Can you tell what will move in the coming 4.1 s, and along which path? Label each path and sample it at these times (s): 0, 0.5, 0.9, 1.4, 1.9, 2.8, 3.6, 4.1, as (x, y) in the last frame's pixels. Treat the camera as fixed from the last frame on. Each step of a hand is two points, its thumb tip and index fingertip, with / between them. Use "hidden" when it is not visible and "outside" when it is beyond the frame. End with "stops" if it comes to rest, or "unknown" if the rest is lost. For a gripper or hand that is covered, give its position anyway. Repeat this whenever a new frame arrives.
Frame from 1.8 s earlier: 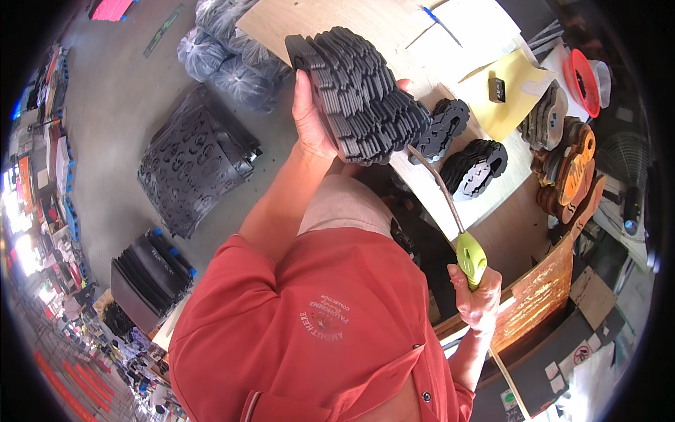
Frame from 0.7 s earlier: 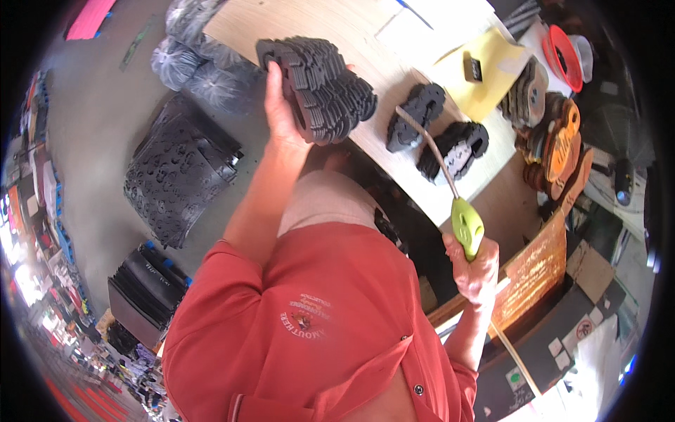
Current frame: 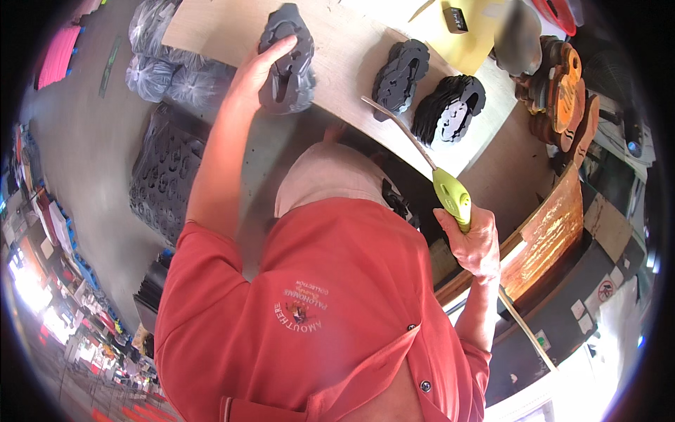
stack of black sole cutouts: (287, 60) (313, 48) (302, 43) (318, 34) stops
tall stack of slotted black sole cutouts: (449, 110) (449, 110) (449, 110) (449, 110) (446, 115) (442, 112) (398, 136) (328, 130)
green air blow gun: (451, 196) (443, 216) (456, 217) (477, 207) (461, 183) (457, 177) (492, 197) (484, 241)
left hand: (290, 36)/(298, 35) (336, 40)/(324, 31) (317, 31)/(302, 20) (453, 105)/(422, 86) (448, 120)/(433, 97) (453, 125)/(421, 78) (354, 115)/(381, 104) (259, 140)/(293, 105)
right hand: (438, 214)/(441, 206) (444, 231)/(454, 232) (453, 229)/(460, 228) (472, 216)/(478, 218) (455, 198)/(468, 199) (451, 187)/(457, 187) (484, 210)/(487, 207) (469, 251)/(472, 232)

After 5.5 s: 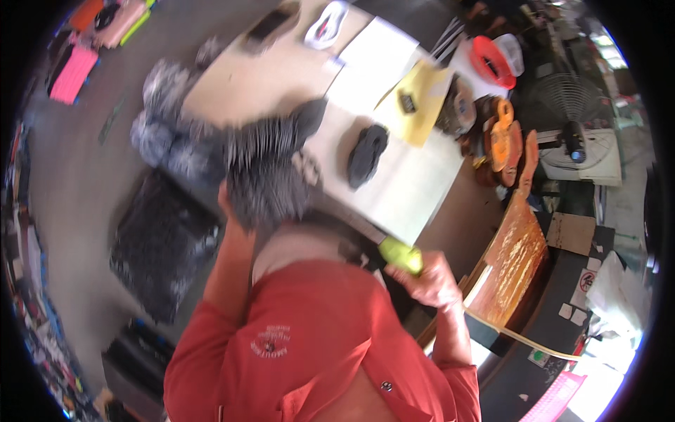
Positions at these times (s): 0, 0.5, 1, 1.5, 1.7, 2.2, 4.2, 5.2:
tall stack of slotted black sole cutouts: (264, 172) (259, 150) (261, 153) (260, 153) (270, 150) (258, 164) (261, 172) (287, 121)
green air blow gun: (401, 255) (410, 258) (403, 261) (384, 278) (404, 258) (425, 244) (445, 277) (445, 277)
left hand: (224, 180)/(245, 163) (208, 165)/(231, 139) (203, 171)/(232, 140) (205, 165)/(231, 140) (213, 166)/(237, 142) (206, 186)/(239, 153) (242, 167)/(263, 152) (290, 101)/(293, 105)
right hand: (387, 270)/(387, 251) (385, 270)/(388, 260) (377, 279)/(379, 269) (364, 291)/(370, 282) (375, 270)/(378, 261) (388, 256)/(392, 241) (287, 199)/(306, 163) (320, 135)/(326, 142)

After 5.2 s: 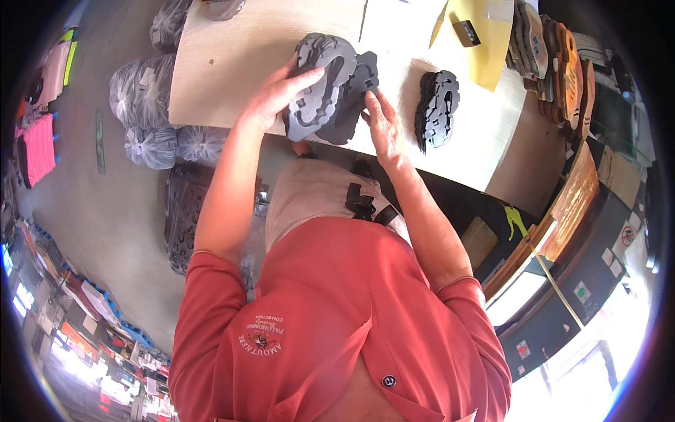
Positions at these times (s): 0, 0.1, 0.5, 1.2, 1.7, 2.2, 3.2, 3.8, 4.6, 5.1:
tall stack of slotted black sole cutouts: (319, 87) (315, 87) (303, 87) stops
short stack of black sole cutouts: (437, 110) (437, 110) (437, 110) (437, 110) (427, 109) (422, 110) (426, 121) (428, 118) (443, 176) (435, 184)
left hand: (320, 69)/(319, 63) (316, 70)/(311, 62) (300, 71)/(302, 66) (301, 74)/(295, 68) (416, 121)/(397, 108) (427, 126)/(413, 115) (416, 133)/(430, 99) (422, 136)/(424, 104) (449, 182)/(440, 165) (427, 195)/(433, 176)
right hand: (370, 94)/(372, 90) (368, 94)/(369, 91) (357, 96)/(365, 92) (353, 93)/(366, 86) (432, 117)/(440, 115) (430, 131)/(427, 119) (434, 137)/(452, 101) (433, 136)/(442, 105) (493, 185)/(504, 165) (500, 220)/(507, 209)

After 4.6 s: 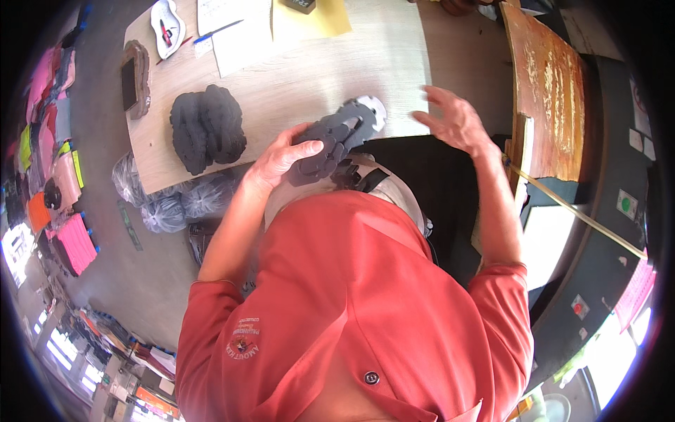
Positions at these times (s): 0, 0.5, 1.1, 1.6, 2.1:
short stack of black sole cutouts: (335, 140) (318, 153) (222, 209) (197, 242) (198, 250)
green air blow gun: (482, 152) (480, 154) (388, 187) (265, 308) (260, 275)
left hand: (319, 143)/(330, 132) (295, 167)/(315, 146) (215, 239)/(222, 204) (192, 271)/(192, 237) (191, 286)/(198, 238)
right hand: (418, 118)/(426, 90) (483, 159)/(487, 142) (407, 189)/(407, 173) (300, 273)/(284, 260) (304, 255)/(291, 238)

